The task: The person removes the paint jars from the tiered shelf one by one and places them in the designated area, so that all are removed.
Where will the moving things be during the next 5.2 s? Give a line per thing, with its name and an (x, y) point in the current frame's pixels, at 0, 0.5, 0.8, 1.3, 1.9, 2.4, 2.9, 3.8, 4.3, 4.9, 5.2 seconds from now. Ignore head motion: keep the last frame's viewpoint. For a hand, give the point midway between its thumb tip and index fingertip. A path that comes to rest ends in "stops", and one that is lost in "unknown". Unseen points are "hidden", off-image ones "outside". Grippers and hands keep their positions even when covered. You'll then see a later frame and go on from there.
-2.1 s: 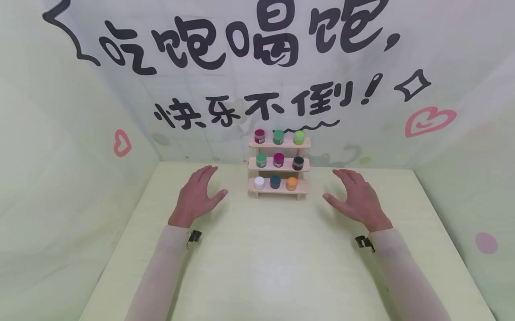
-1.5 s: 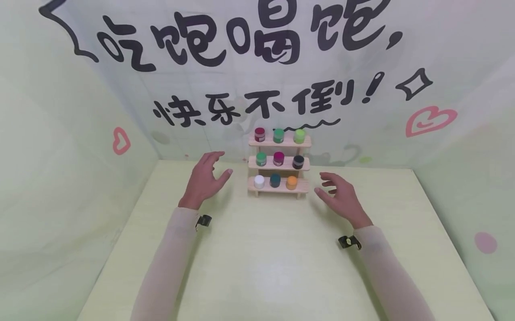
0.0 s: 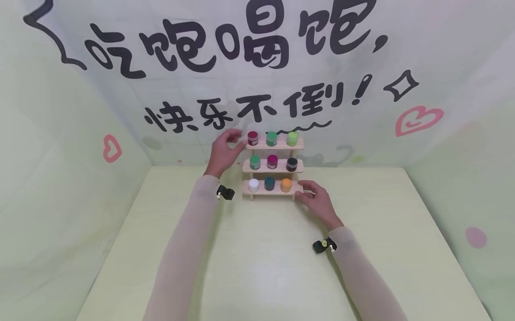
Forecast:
dark red paint jar: (253, 138) (253, 138) (253, 138) (245, 139) (230, 153) (221, 165) (221, 177) (224, 190) stops
left hand: (244, 136) (254, 136) (254, 136) (247, 137) (232, 151) (223, 163) (223, 177) (225, 190) (226, 194) (225, 191) (223, 187)

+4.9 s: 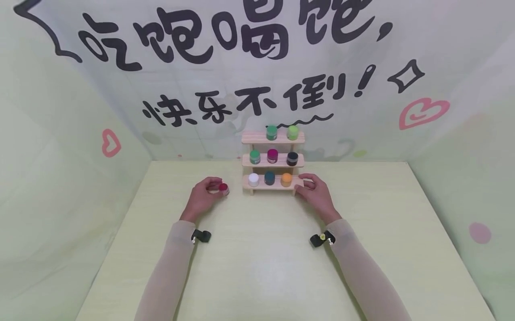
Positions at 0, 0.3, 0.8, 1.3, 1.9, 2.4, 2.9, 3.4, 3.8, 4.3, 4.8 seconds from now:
green paint jar: (271, 132) (271, 132) (271, 132) (271, 132) (271, 132) (271, 132) (272, 133) (273, 135) (269, 139) (259, 148) (247, 157)
left hand: (225, 186) (223, 182) (226, 168) (236, 152) (252, 138) (268, 132) (274, 132) (275, 134) (272, 138) (261, 147) (249, 154)

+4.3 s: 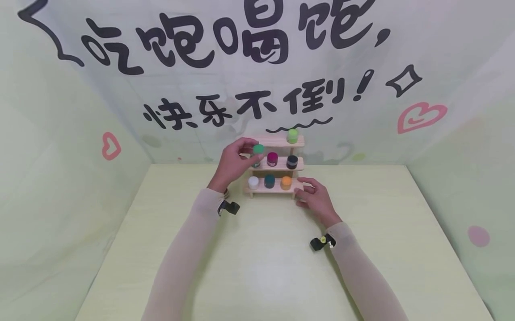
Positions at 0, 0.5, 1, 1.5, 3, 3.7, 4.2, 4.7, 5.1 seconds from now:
green paint jar: (259, 151) (247, 159) (229, 170) (220, 176) (209, 193) stops
left hand: (261, 149) (249, 157) (231, 168) (221, 174) (209, 191) (208, 186) (213, 170) (227, 158) (239, 149)

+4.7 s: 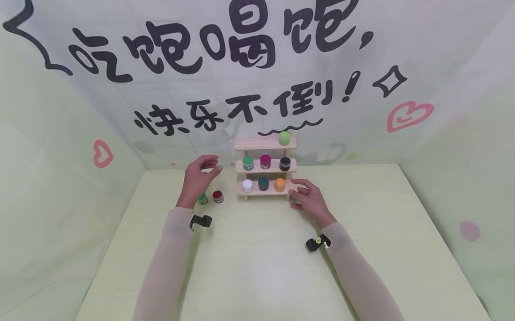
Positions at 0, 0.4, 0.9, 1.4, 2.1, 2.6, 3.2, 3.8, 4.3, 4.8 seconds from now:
lime green paint jar: (284, 138) (284, 138) (284, 138) (284, 138) (285, 137) (285, 138) (277, 142) (262, 152) (248, 158) (233, 163)
left hand: (220, 162) (231, 152) (249, 145) (268, 141) (284, 137) (287, 137) (278, 142) (265, 149) (250, 157) (236, 160)

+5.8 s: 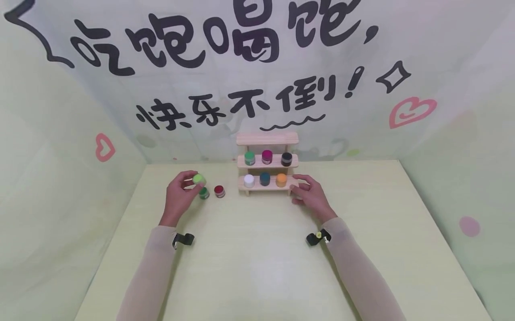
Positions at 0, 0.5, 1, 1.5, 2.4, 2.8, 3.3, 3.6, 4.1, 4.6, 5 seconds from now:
lime green paint jar: (199, 180) (191, 187) (185, 192) stops
left hand: (200, 177) (191, 185) (185, 190) (183, 193) (185, 186) (188, 181) (198, 174) (211, 169) (231, 162) (241, 157) (249, 157)

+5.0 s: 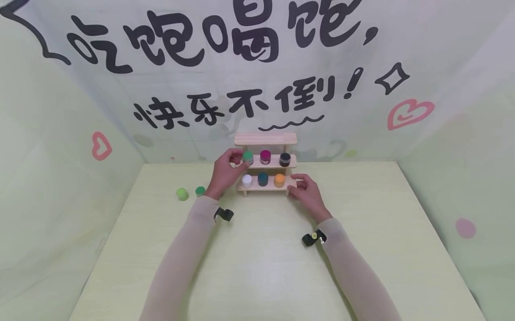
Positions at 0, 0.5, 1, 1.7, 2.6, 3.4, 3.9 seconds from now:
green paint jar: (248, 158) (248, 158) (243, 159) (230, 168) (216, 190) (213, 205) (214, 207)
left hand: (247, 157) (250, 156) (245, 157) (233, 167) (218, 189) (214, 204) (214, 207)

